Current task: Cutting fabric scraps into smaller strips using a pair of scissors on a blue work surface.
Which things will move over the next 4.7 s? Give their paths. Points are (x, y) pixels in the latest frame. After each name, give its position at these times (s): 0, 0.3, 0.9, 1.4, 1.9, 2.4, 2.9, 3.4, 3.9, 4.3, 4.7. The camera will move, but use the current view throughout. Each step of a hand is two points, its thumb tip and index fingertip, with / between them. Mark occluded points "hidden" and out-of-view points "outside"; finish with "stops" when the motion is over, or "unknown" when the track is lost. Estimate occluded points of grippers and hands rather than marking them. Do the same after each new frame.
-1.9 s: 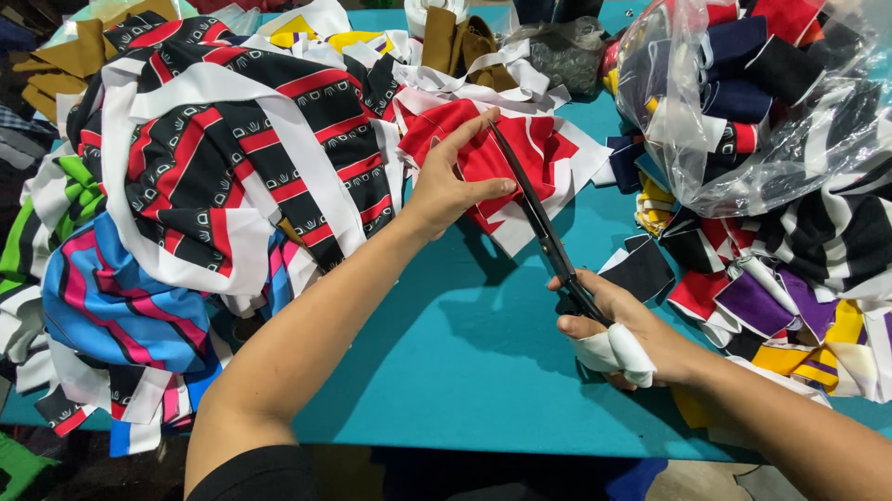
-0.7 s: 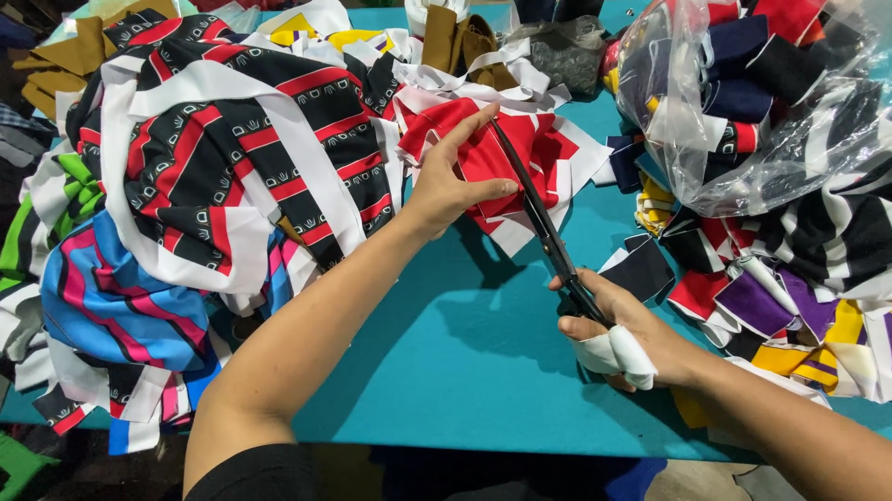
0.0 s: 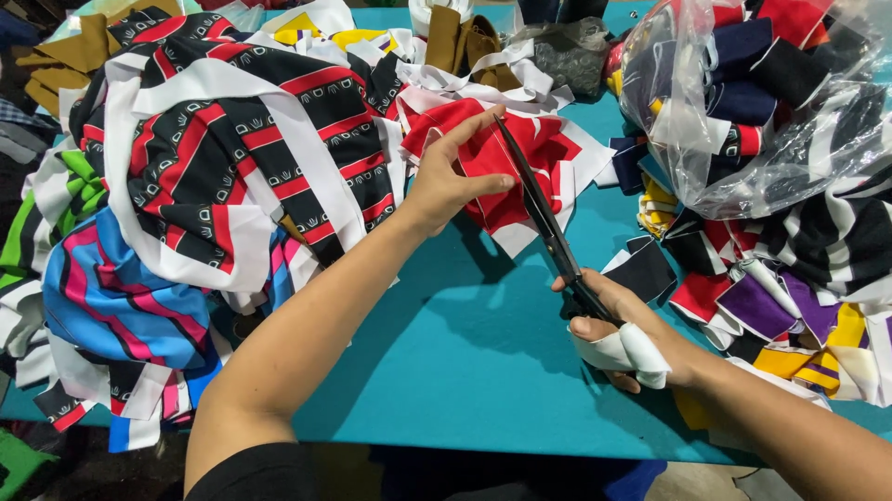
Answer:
left hand: (518, 183)/(499, 104) (524, 192)/(499, 107) (510, 157)/(498, 103) (524, 181)/(498, 97) (527, 186)/(498, 100) (509, 163)/(495, 101) (524, 179)/(498, 99) (511, 162)/(495, 100) (529, 184)/(498, 97) (528, 182)/(500, 100) (507, 163)/(493, 103)

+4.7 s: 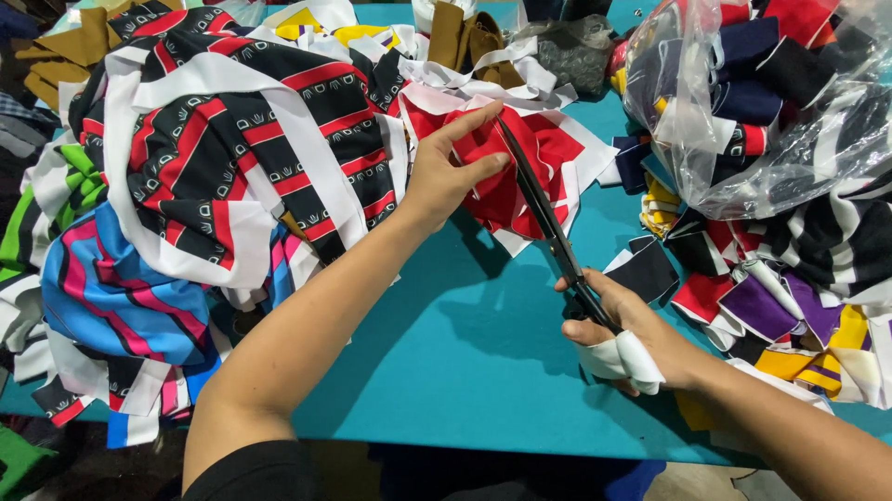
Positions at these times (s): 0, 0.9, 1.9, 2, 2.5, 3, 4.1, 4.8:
left hand: (510, 161)/(496, 100) (511, 155)/(501, 99) (527, 181)/(505, 95) (527, 180)/(504, 95) (507, 158)/(497, 101) (523, 181)/(503, 98) (523, 185)/(499, 96) (519, 171)/(505, 118)

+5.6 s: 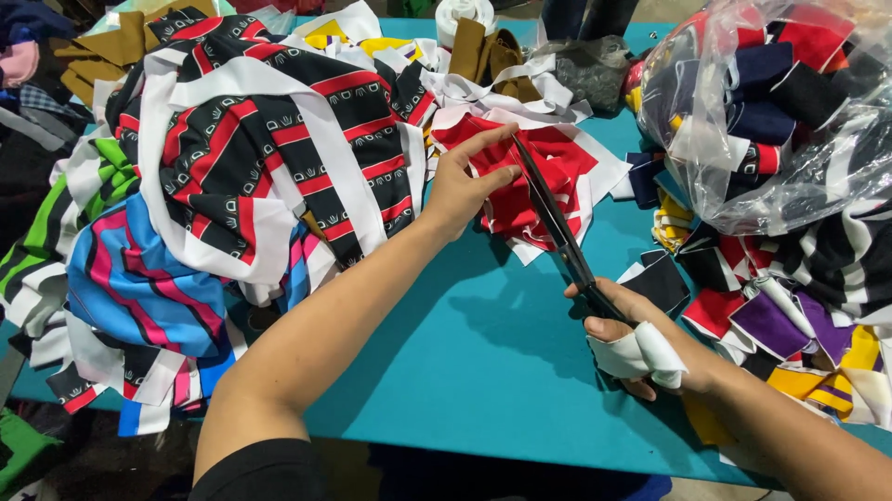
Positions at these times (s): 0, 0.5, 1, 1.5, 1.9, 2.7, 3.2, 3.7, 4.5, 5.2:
left hand: (519, 165)/(511, 120) (534, 183)/(508, 114) (541, 194)/(507, 117) (544, 199)/(510, 119) (528, 172)/(516, 115) (539, 186)/(516, 112) (527, 175)/(513, 117) (537, 188)/(518, 117) stops
right hand: (579, 307)/(564, 288) (582, 326)/(560, 301) (582, 319)/(561, 296) (578, 326)/(561, 299) stops

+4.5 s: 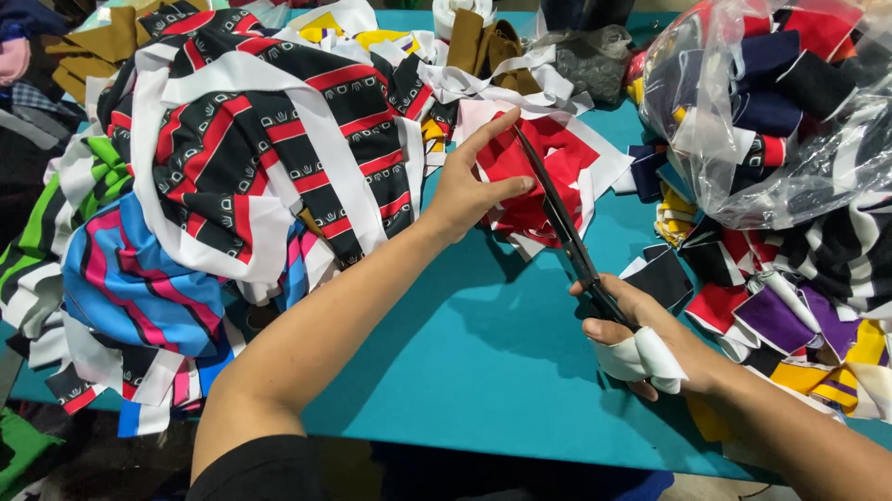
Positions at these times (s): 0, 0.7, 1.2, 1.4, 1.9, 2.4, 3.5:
left hand: (538, 188)/(518, 112) (541, 191)/(516, 112) (501, 145)/(508, 116) (514, 152)/(510, 113) (536, 180)/(513, 107) (534, 175)/(515, 109) (506, 152)/(513, 111)

